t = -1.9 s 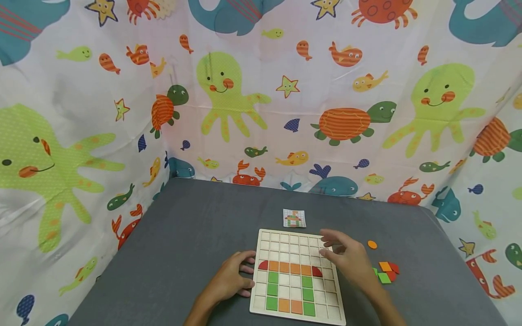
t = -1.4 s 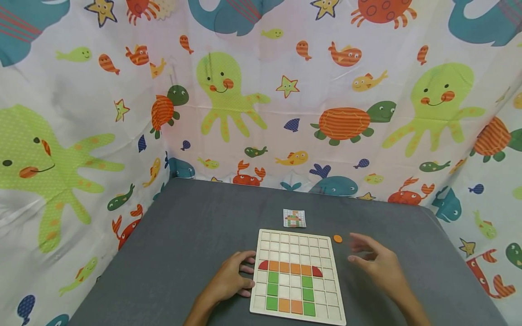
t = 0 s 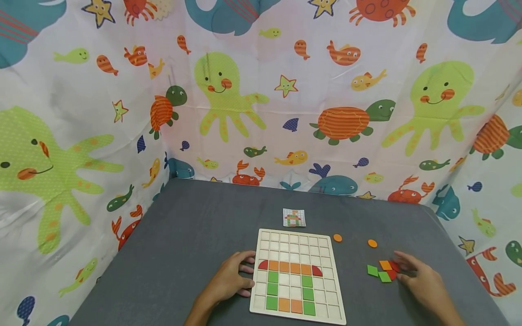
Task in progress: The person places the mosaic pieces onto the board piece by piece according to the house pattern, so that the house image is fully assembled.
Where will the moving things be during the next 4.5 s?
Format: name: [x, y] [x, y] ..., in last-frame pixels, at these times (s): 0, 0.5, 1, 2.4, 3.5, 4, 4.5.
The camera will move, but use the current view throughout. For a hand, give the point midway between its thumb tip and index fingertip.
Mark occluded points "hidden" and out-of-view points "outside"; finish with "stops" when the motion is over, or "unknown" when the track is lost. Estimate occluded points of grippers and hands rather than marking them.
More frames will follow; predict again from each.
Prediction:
red quarter-circle tile: [395, 266] [400, 271] [395, 267] [303, 252] [276, 255] stops
right hand: [395, 263] [399, 267] [395, 259] [305, 245] [276, 250] stops

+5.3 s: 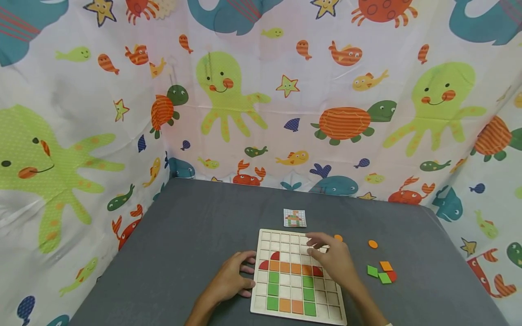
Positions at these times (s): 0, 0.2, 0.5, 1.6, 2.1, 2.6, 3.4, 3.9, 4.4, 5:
green square tile: [373, 271] [373, 271] [373, 271] [373, 271] [372, 271] [371, 268] [356, 258] [331, 257] [313, 254] [295, 254]
right hand: [308, 241] [321, 241] [337, 244] [372, 258] [375, 262] [376, 260] [360, 251] [335, 248] [316, 246] [299, 246]

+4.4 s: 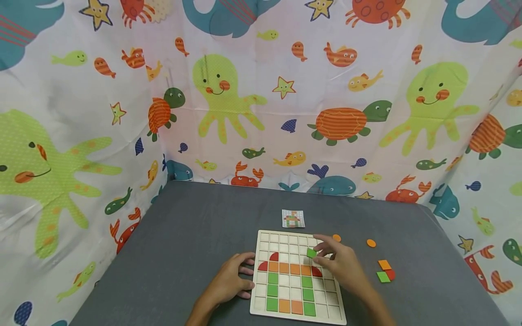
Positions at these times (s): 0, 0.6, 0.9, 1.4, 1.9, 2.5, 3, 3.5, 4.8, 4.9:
green square tile: [312, 254] [294, 254] [290, 257] [287, 257] stops
right hand: [315, 246] [297, 246] [292, 248] [289, 248] [287, 247] [308, 245] [335, 247] [359, 254] [382, 270] [383, 271]

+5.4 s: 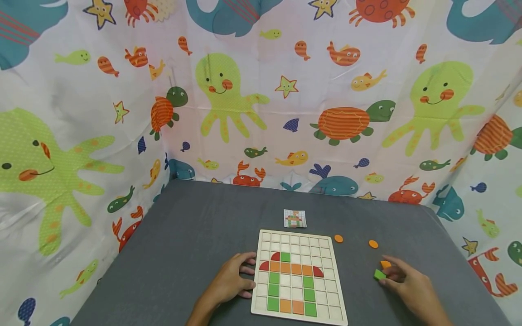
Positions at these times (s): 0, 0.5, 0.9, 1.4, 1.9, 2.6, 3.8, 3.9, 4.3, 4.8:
green square tile: [379, 275] [359, 264] [338, 259] [315, 258] [301, 257] [296, 258] stops
right hand: [382, 268] [360, 258] [341, 252] [317, 249] [303, 248] [299, 248] [349, 247] [355, 247] [372, 249] [391, 256]

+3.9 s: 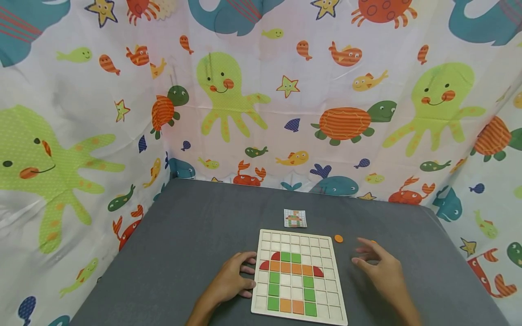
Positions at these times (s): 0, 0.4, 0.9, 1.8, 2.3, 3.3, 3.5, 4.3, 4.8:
red quarter-circle tile: [396, 277] [396, 277] [396, 277] [394, 275] [393, 273] [351, 258] [340, 257] [313, 258] [307, 258]
right hand: [355, 247] [372, 249] [391, 257] [395, 269] [397, 266] [353, 247] [342, 246] [313, 246] [308, 248]

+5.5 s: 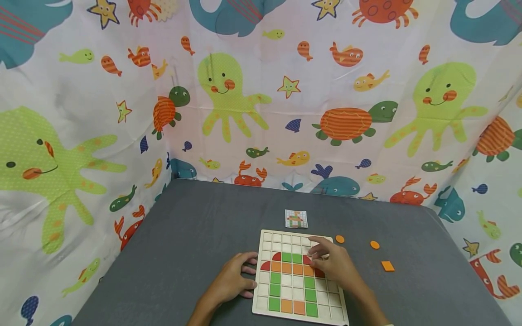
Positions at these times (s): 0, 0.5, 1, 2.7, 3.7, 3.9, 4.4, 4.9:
orange square tile: [387, 266] [387, 266] hidden [388, 266] [370, 255] [362, 252] [340, 249] [323, 247]
right hand: [311, 248] [335, 244] [360, 245] [392, 260] [375, 249] [366, 246] [344, 241] [327, 239]

